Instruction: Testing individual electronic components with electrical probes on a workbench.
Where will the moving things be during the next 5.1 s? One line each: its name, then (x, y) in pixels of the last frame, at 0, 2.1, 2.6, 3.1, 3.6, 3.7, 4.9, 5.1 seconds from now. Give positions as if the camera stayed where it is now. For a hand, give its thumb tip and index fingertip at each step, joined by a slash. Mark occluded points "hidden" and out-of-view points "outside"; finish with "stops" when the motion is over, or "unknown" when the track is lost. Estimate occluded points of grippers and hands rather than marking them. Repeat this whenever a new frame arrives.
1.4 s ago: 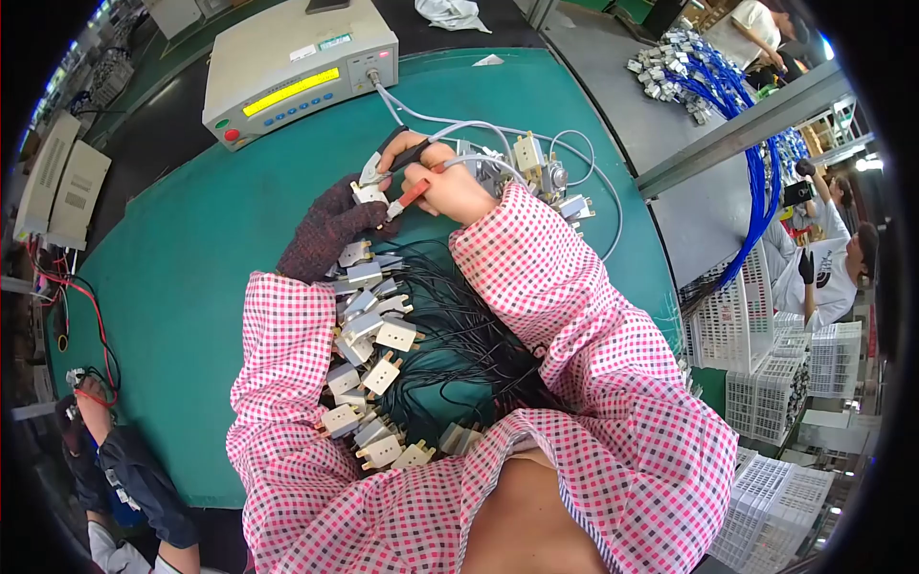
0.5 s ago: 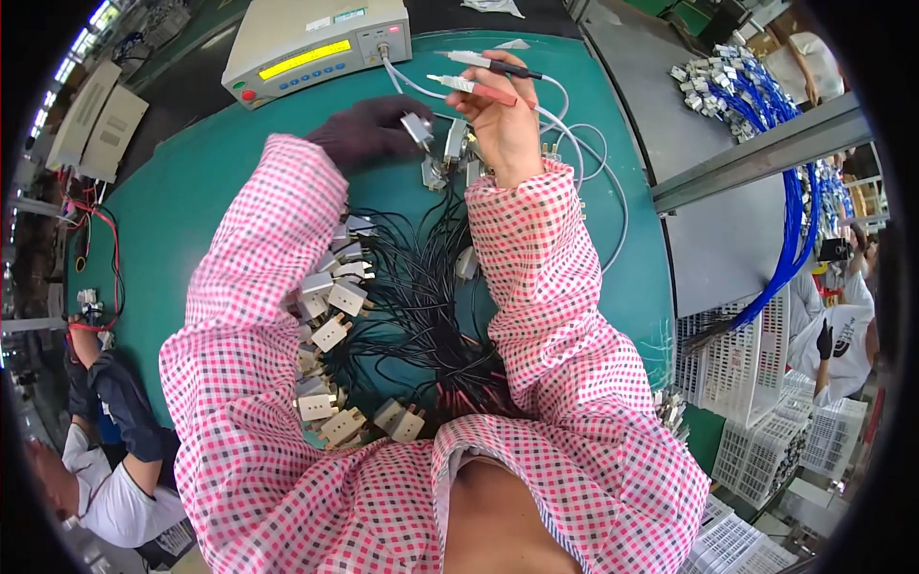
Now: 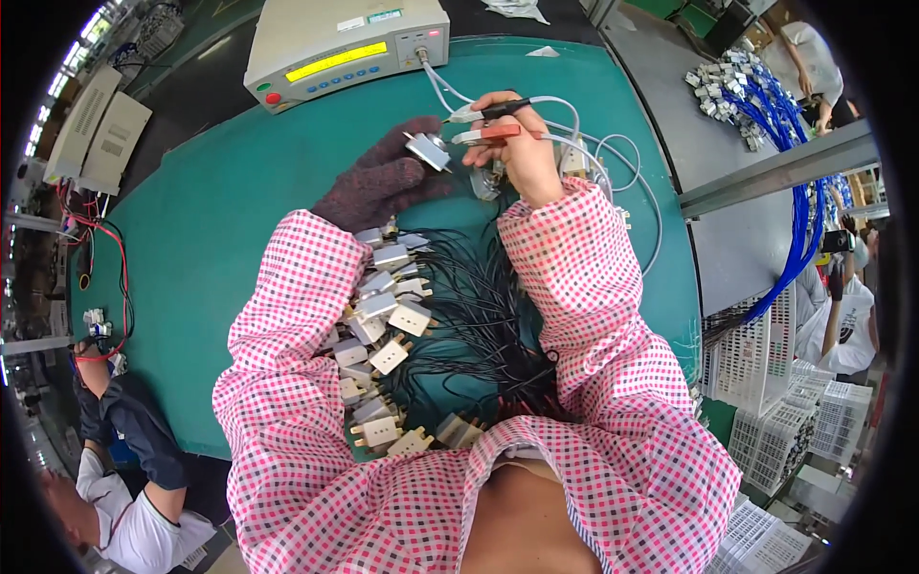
red and black test probes: (492, 121) (503, 113) (496, 114) (486, 134) (484, 152) (478, 157) (462, 159) (463, 158)
white component with black wire: (427, 151) (385, 195) (390, 225) stops
white component with black wire: hidden (483, 180) (479, 191) (460, 177) (431, 164) (433, 163) (425, 163) (425, 162)
left hand: (416, 164)/(430, 124) (361, 158)/(403, 137) (473, 210)/(472, 174) (470, 204)/(469, 177) (459, 167)/(465, 163) (462, 164)/(467, 161) (438, 175)/(434, 164) (442, 164)/(439, 161)
right hand: (498, 115)/(478, 103) (505, 112)/(489, 90) (500, 115)/(485, 100) (493, 130)/(480, 125) (489, 155)/(462, 137) (482, 161)/(454, 143) (463, 156)/(445, 150) (463, 155)/(444, 147)

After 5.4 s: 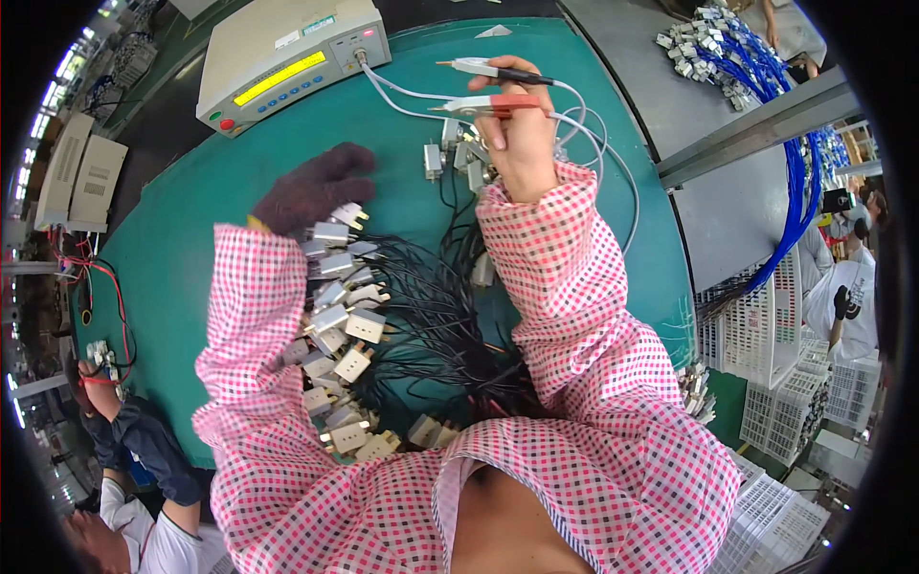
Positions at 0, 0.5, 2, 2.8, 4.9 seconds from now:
red and black test probes: (497, 88) (476, 88) (431, 140) (402, 157) (423, 134)
white component with black wire: (432, 159) (419, 162) (372, 160) (376, 158) (379, 199)
left hand: (367, 190)/(369, 162) (404, 186)/(413, 149) (375, 171)/(396, 147) (384, 167)/(394, 150) (381, 144)/(396, 132)
right hand: (508, 79)/(497, 61) (482, 86)/(470, 64) (432, 139)/(407, 123) (406, 151)/(381, 153) (425, 134)/(406, 117)

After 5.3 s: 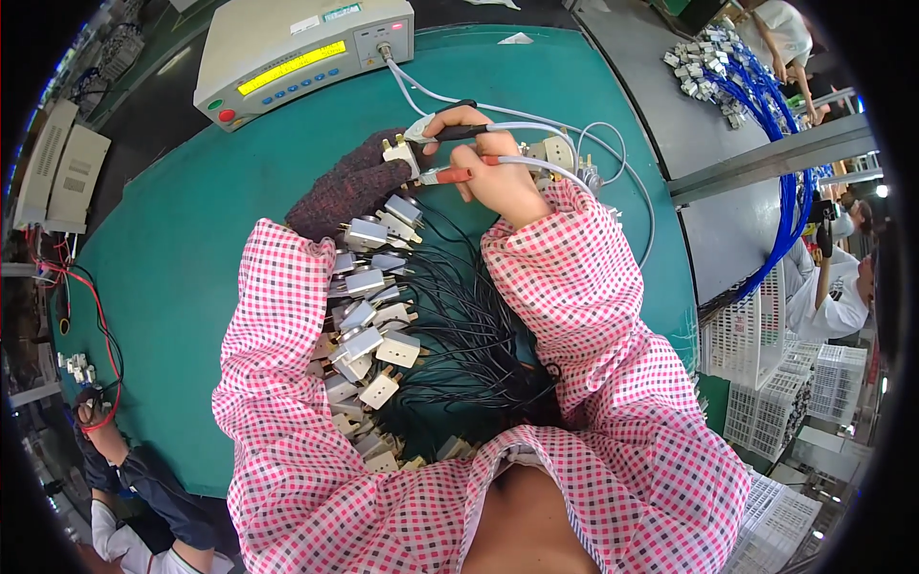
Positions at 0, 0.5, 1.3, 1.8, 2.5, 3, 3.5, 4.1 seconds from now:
red and black test probes: (451, 154) (442, 160) (439, 154) (532, 99) (470, 142) (458, 147) (487, 128) (484, 147)
white component with black wire: (401, 156) (396, 150) (402, 149) (400, 206) hidden hidden hidden hidden
white component with black wire: hidden hidden hidden (480, 162) (431, 192) (417, 189) (424, 156) (411, 158)
left hand: (423, 160)/(428, 136) (410, 160)/(412, 145) (417, 155)/(415, 144) (422, 164)/(431, 120) (425, 199)/(432, 163) (431, 175)/(436, 160) (430, 177)/(438, 159) (419, 168)/(431, 151)
right hand: (454, 152)/(431, 139) (446, 158)/(421, 147) (440, 149)/(420, 139) (542, 94)/(533, 73) (478, 134)/(468, 136) (458, 156)/(458, 139) (480, 129)/(473, 109) (483, 159)/(464, 119)

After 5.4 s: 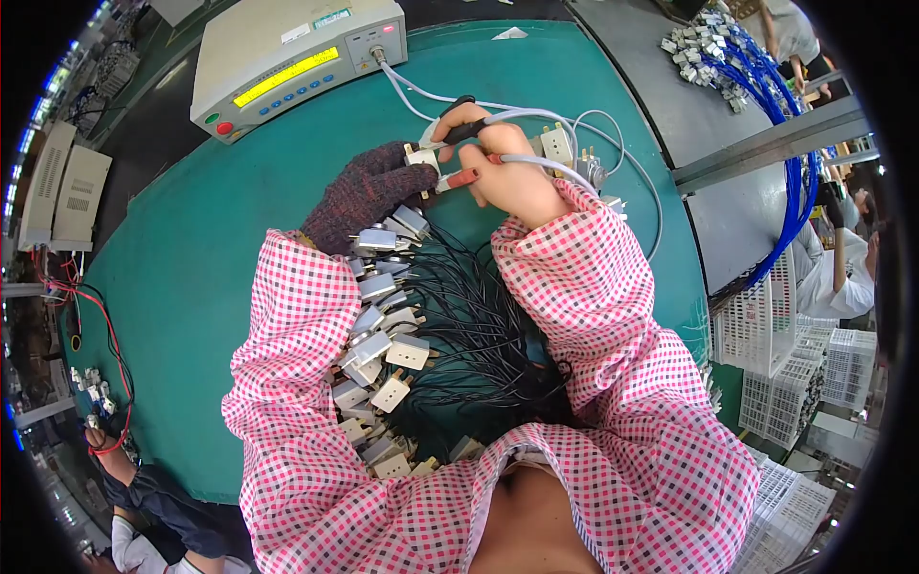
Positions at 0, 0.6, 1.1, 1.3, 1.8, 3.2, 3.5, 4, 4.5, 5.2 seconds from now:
red and black test probes: (458, 155) (538, 100) (530, 107) (489, 130) (517, 127) (532, 165) (530, 167) (524, 180) (494, 199) (518, 167)
white component with black wire: (422, 161) (418, 184) hidden hidden hidden hidden hidden hidden hidden hidden
white component with black wire: hidden (518, 191) (524, 170) (484, 236) (477, 213) (490, 222) (468, 209) (457, 202) (450, 196) (460, 197)
left hand: (432, 169)/(434, 168) (423, 161)/(423, 162) (497, 195)/(494, 153) (480, 217)/(462, 185) (475, 222)/(471, 205) (507, 225)/(497, 174) (473, 218)/(468, 179) (461, 214)/(464, 186) (464, 205)/(457, 202) (469, 212)/(458, 202)
right hand: (465, 153)/(451, 162) (528, 98)/(515, 73) (529, 105)/(520, 88) (500, 132)/(490, 114) (519, 125)/(508, 106) (533, 167)/(509, 134) (530, 170)/(509, 134) (524, 189)/(500, 147) (497, 198)/(476, 184) (521, 163)/(498, 144)

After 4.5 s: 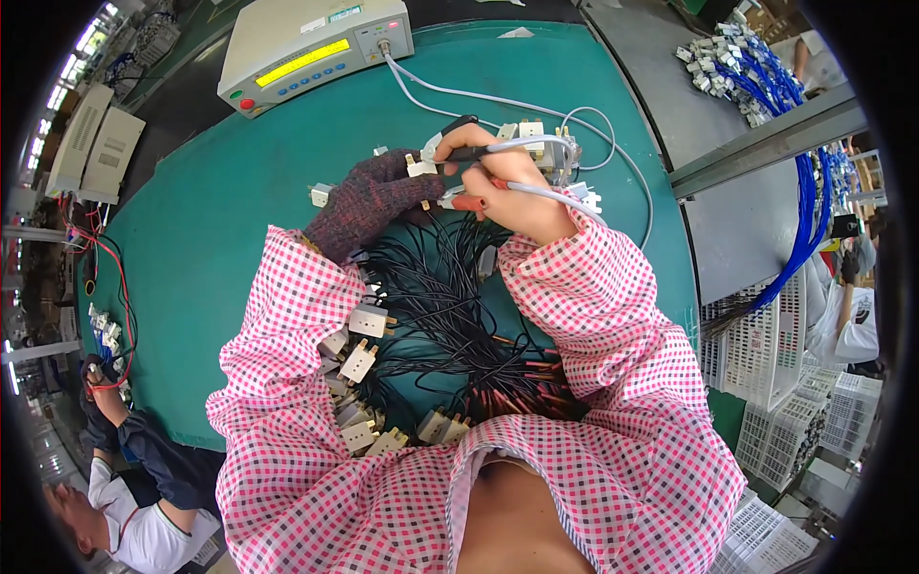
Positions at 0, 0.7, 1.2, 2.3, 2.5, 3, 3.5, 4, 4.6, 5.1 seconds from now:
red and black test probes: (464, 177) (485, 147) (524, 101) (493, 111) (450, 108) (439, 128) (440, 129) (480, 100) (509, 89) (478, 118)
white component with black wire: (422, 171) (428, 170) hidden (401, 202) stops
white component with black wire: hidden hidden (481, 143) (396, 130) (390, 113) (395, 125) (395, 128) (382, 125) hidden hidden
white component with black wire: hidden hidden hidden hidden hidden hidden hidden hidden (473, 132) (413, 134)
left hand: (437, 181)/(437, 181) (435, 185)/(432, 178) (452, 171)/(457, 141) (397, 109)/(392, 101) (408, 118)/(405, 100) (411, 132)/(405, 113) (411, 136)/(405, 113) (406, 128)/(400, 118) (486, 150)/(484, 119) (422, 129)/(439, 119)
right hand: (467, 175)/(448, 162) (490, 144)/(466, 125) (523, 100)/(521, 79) (491, 108)/(485, 94) (448, 102)/(433, 84) (442, 126)/(419, 107) (437, 128)/(418, 119) (482, 102)/(466, 73) (513, 86)/(507, 70) (479, 117)/(457, 99)

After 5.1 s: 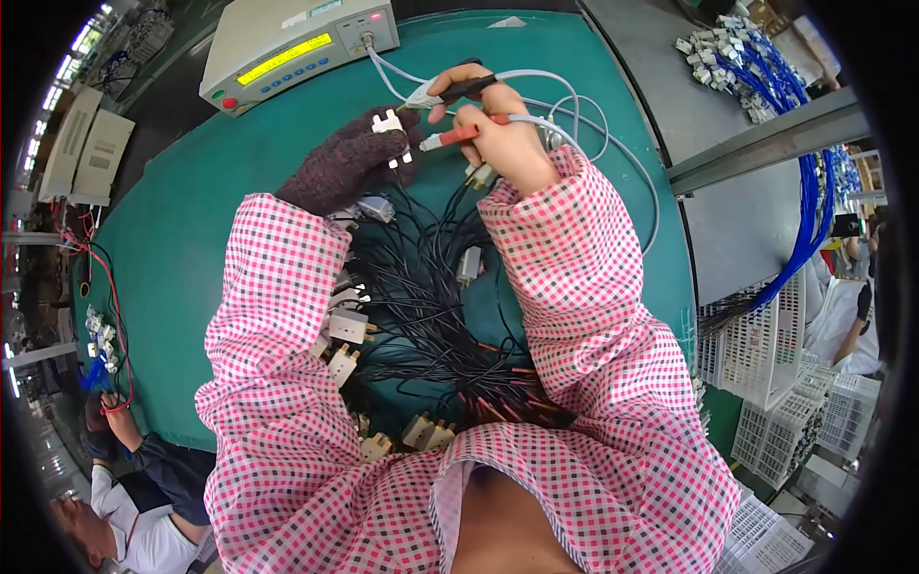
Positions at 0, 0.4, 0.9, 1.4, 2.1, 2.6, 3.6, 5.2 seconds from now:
red and black test probes: (458, 112) (444, 123) (451, 118) (443, 121) (438, 131) (434, 123) (485, 79) (440, 118)
left hand: (399, 125)/(418, 114) (368, 82)/(380, 70) (389, 120)/(403, 120) (402, 118)/(405, 112) (414, 139)/(411, 113) (410, 133)/(410, 113) (391, 103)/(397, 106) (415, 117)/(401, 97)
right hand: (459, 111)/(435, 92) (448, 125)/(422, 102) (452, 120)/(428, 98) (444, 123)/(420, 102) (438, 121)/(425, 129) (432, 120)/(415, 107) (487, 78)/(476, 57) (434, 113)/(417, 107)

